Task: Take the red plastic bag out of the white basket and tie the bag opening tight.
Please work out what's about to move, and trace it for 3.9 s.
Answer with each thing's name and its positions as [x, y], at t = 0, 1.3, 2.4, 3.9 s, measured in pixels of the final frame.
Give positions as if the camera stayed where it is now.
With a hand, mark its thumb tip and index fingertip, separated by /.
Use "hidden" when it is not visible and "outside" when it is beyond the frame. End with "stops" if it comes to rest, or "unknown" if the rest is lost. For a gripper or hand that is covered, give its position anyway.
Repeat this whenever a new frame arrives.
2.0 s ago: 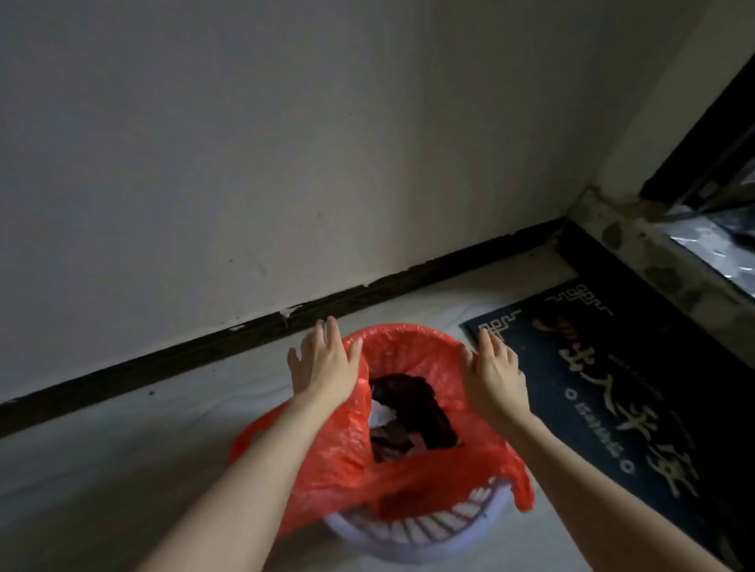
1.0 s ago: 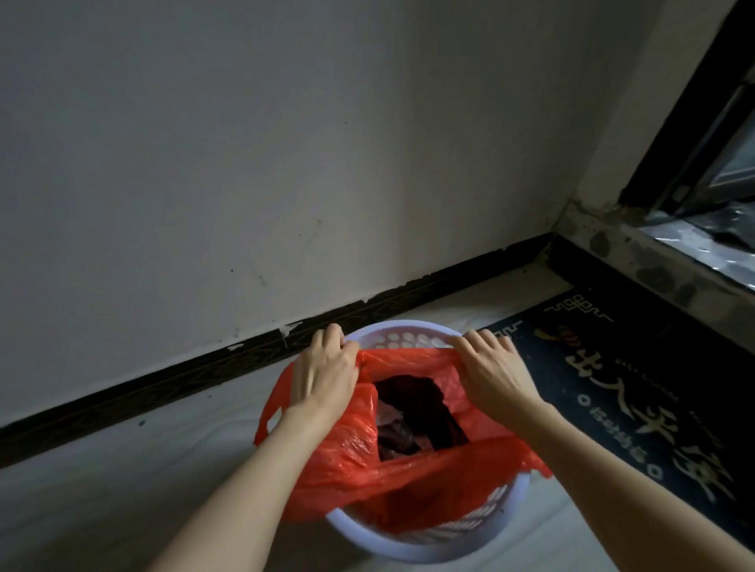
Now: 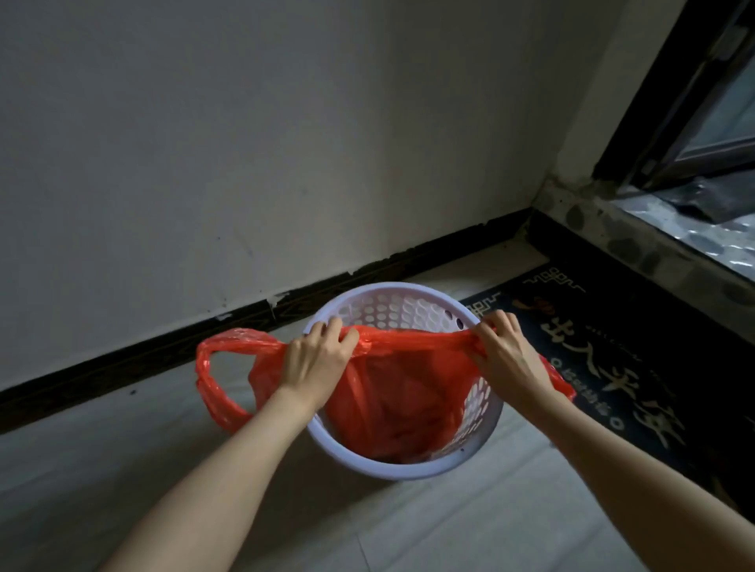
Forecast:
red plastic trash bag: [395, 387] [352, 382] [367, 372] [85, 528]
left hand: [332, 350]/[339, 354] [335, 403]/[323, 411] [285, 344]/[282, 314] outside/[8, 427]
right hand: [473, 357]/[477, 338] [341, 394]/[347, 330] [399, 347]/[384, 324] [107, 445]/[100, 431]

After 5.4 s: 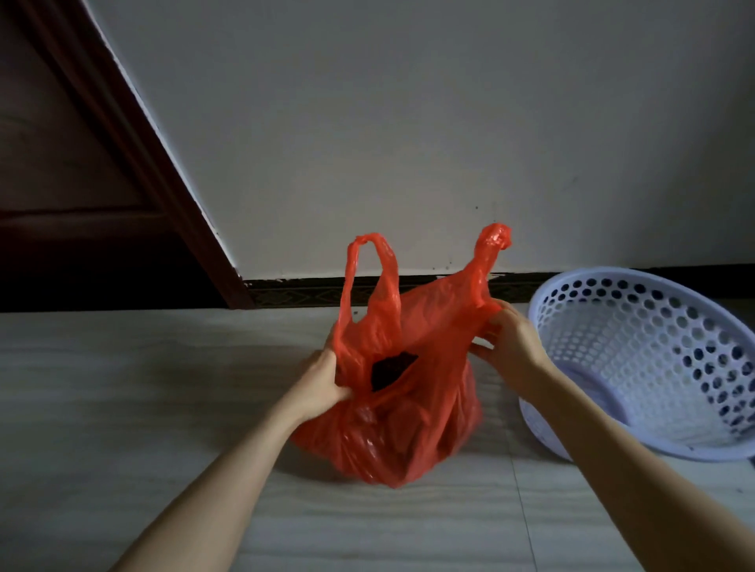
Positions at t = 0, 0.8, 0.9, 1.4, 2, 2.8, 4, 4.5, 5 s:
red plastic trash bag: [395, 395] [413, 375] [416, 376] [403, 393] [408, 397] [413, 435] [420, 445] stops
left hand: [360, 390]/[350, 347] [378, 376]/[362, 328] [370, 386]/[364, 352] [347, 335]/[353, 326] [359, 326]/[369, 325] [378, 353]/[385, 356] [406, 371]/[415, 375] [387, 352]/[401, 374] [392, 358]/[410, 376]
right hand: [478, 321]/[461, 307] [482, 323]/[474, 322] [482, 321]/[475, 318] [453, 336]/[453, 336] [443, 358]/[443, 350] [445, 372]/[443, 356] [437, 368]/[421, 360] [408, 385]/[425, 367] [429, 398]/[415, 385]

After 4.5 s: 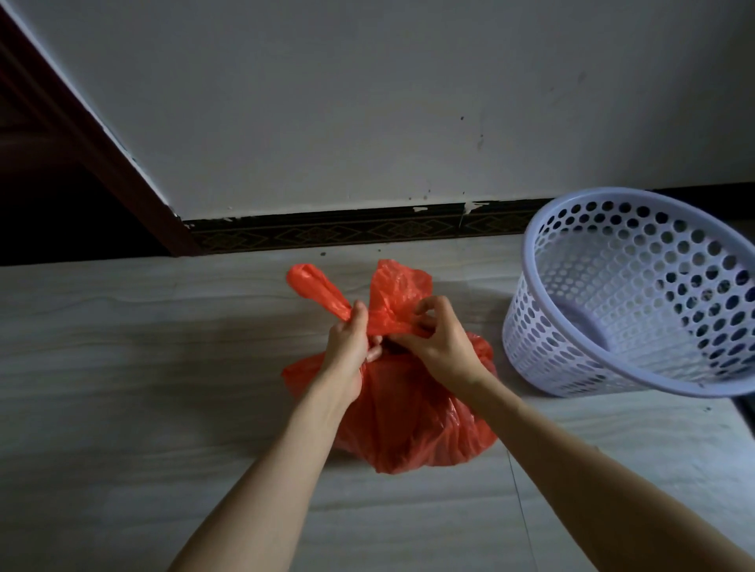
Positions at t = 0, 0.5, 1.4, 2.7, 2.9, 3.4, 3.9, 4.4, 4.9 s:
red plastic trash bag: [399, 399] [404, 400] [401, 395] [348, 379] [349, 371] [355, 371] [364, 373] [377, 381] [390, 388]
left hand: [361, 299]/[378, 324] [368, 305]/[390, 325] [375, 337]/[369, 324] [225, 357]/[252, 367] [260, 316]/[288, 327] [300, 327]/[300, 336] [343, 312]/[340, 334] [337, 320]/[354, 329] [404, 355]/[395, 343]
right hand: [387, 336]/[406, 314] [412, 348]/[396, 335] [404, 331]/[398, 325] [477, 351]/[461, 340] [433, 344]/[440, 310] [401, 352]/[410, 352] [388, 322]/[389, 314] [412, 325]/[410, 319] [393, 316]/[388, 317]

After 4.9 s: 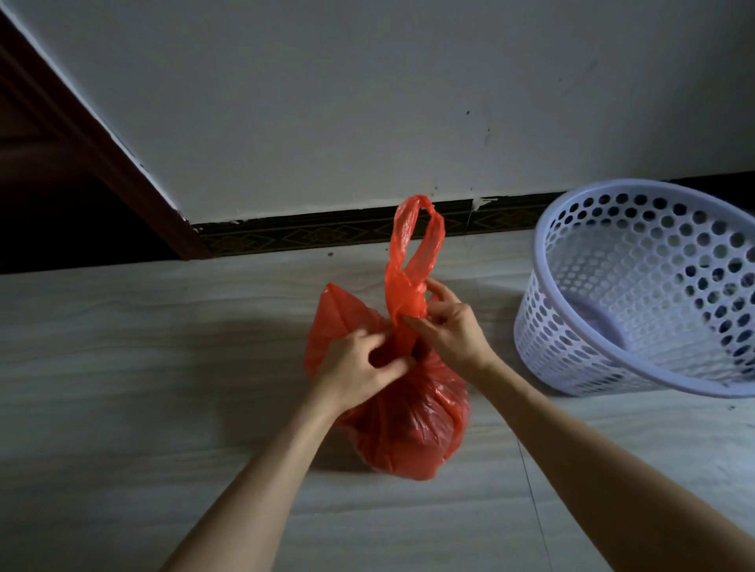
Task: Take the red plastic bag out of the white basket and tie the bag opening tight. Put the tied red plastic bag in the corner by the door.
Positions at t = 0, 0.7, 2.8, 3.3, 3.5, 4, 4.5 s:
red plastic trash bag: [399, 389] [393, 375] [406, 400] [407, 401] [404, 396] [404, 394] [346, 303]
left hand: [413, 356]/[403, 344] [361, 323]/[372, 327] [397, 367]/[405, 360] [392, 364]/[395, 365] [395, 369]/[395, 365] [369, 366]/[363, 379] [223, 374]/[297, 308]
right hand: [400, 316]/[395, 317] [412, 319]/[426, 342] [430, 377]/[419, 371] [407, 355]/[401, 348] [411, 357]/[410, 350] [452, 353]/[438, 350] [365, 274]/[376, 291]

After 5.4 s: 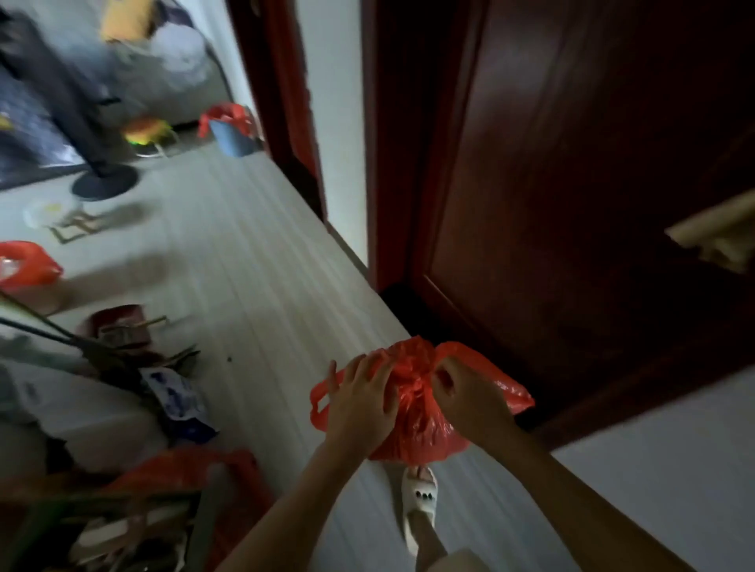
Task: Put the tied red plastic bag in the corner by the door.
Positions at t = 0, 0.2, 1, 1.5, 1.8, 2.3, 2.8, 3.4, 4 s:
red plastic trash bag: [415, 401] [357, 317] [146, 174] [37, 133] outside outside outside outside outside
left hand: [395, 383]/[394, 353] [328, 281]/[326, 266] [91, 126]/[86, 120] outside outside outside outside outside outside
right hand: [430, 374]/[434, 384] [352, 268]/[353, 273] [106, 110]/[111, 113] outside outside outside outside outside outside

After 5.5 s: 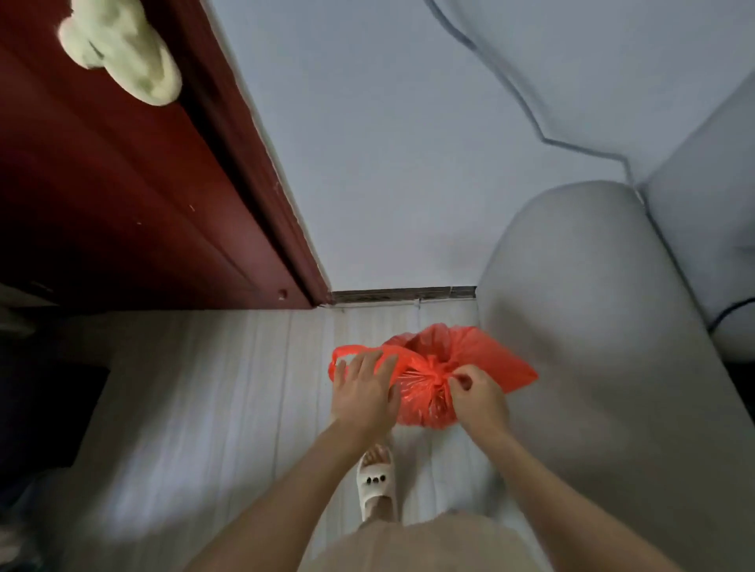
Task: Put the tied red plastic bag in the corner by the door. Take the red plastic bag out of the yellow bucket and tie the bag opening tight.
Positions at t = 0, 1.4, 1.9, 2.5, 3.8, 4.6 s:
red plastic trash bag: [431, 374] [430, 316] [430, 316] hidden hidden hidden
left hand: [398, 380]/[396, 347] [486, 345]/[490, 331] unknown
right hand: [451, 379]/[450, 378] [529, 371]/[522, 362] unknown

